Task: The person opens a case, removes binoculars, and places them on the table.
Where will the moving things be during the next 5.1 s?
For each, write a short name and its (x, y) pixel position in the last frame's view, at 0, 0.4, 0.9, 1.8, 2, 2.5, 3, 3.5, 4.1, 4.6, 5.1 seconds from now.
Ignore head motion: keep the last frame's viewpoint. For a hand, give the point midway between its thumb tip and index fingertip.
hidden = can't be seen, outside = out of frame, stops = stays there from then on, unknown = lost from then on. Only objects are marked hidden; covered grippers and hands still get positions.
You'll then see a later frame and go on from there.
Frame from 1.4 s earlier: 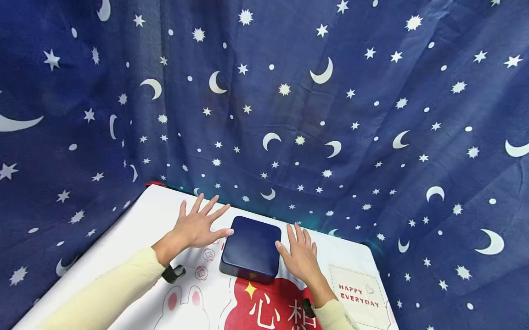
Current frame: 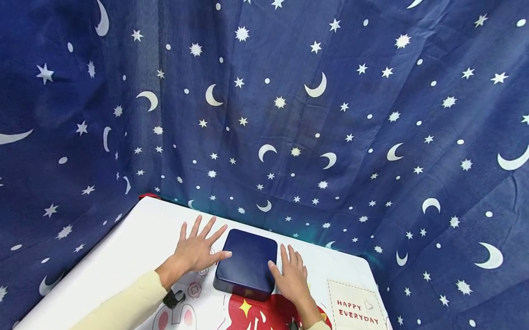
dark blue square tin lid: (247, 259) (247, 259) (247, 259) (247, 259) (247, 259) (249, 259) (249, 258) (249, 258) (249, 253) (246, 250) (242, 249)
left hand: (228, 240) (227, 242) (226, 248) (228, 247) (228, 246) (231, 248) (224, 256) (224, 258) (225, 249) (222, 243) (217, 243)
right hand: (278, 255) (277, 256) (275, 256) (274, 256) (275, 259) (276, 262) (275, 267) (275, 268) (275, 263) (274, 260) (270, 259)

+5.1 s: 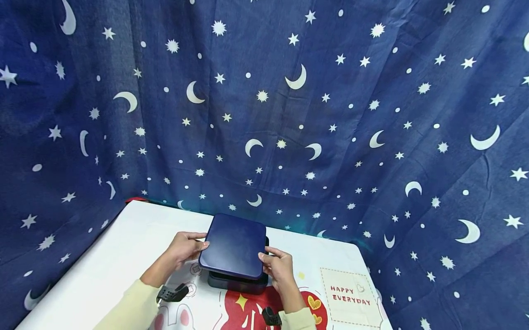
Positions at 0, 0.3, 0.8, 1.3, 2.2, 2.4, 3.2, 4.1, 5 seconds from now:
dark blue square tin lid: (234, 246) (232, 245) (224, 244) (218, 243) (206, 246) (204, 245) (197, 246) (193, 246) (186, 246)
left hand: (208, 242) (205, 241) (197, 238) (190, 239) (179, 241) (177, 241) (170, 241) (166, 241) (159, 242)
right hand: (262, 253) (260, 253) (253, 251) (247, 251) (238, 251) (237, 251) (229, 252) (226, 251) (219, 251)

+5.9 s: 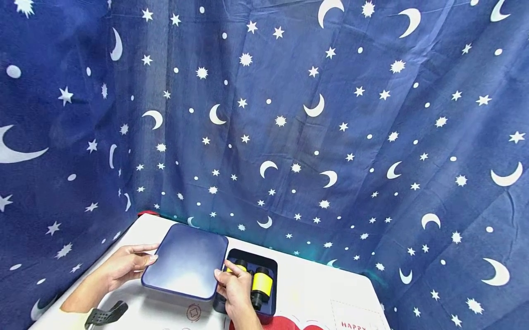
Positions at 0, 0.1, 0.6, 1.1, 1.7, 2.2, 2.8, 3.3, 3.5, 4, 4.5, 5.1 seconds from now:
dark blue square tin lid: (187, 261) (186, 260) (183, 257) (180, 258) (178, 258) (175, 259) (171, 260) (168, 263) (167, 263) (166, 265) (164, 267) (163, 269)
left hand: (159, 255) (159, 255) (157, 250) (155, 251) (150, 252) (148, 254) (146, 256) (140, 257) (140, 258) (137, 259) stops
right hand: (220, 269) (220, 268) (216, 264) (212, 265) (209, 266) (207, 266) (203, 267) (200, 270) (199, 270) (196, 273) (193, 276) (192, 278)

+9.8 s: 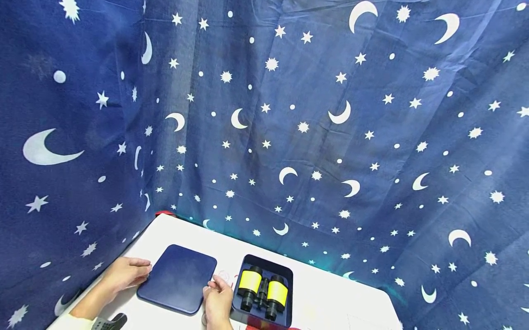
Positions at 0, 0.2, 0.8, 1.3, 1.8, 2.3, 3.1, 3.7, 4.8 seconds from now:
yellow and black binoculars: (263, 290) (263, 290) (263, 290) (263, 290) (263, 290) (265, 288) (263, 287) (264, 284) (275, 277)
left hand: (150, 269) (159, 266) (204, 264) (233, 271) (239, 287) (238, 293) stops
right hand: (208, 285) (211, 283) (240, 278) (265, 280) (272, 281) (263, 285) (260, 294) (262, 289) (273, 284)

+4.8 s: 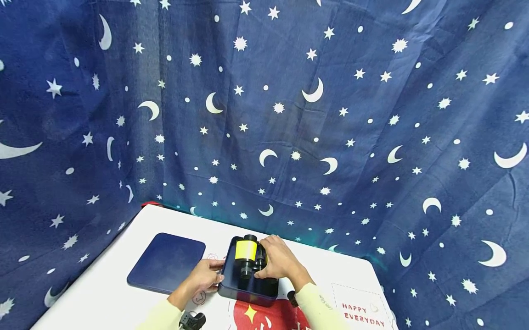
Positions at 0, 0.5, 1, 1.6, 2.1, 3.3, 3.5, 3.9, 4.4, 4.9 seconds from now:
yellow and black binoculars: (260, 256) (267, 253) (276, 254) (287, 254) (297, 257) (322, 266) (321, 267) (320, 269) (317, 273) (314, 275)
right hand: (258, 262) (266, 258) (274, 258) (285, 260) (296, 264) (320, 274) (320, 275) (320, 277) (316, 280) (314, 284)

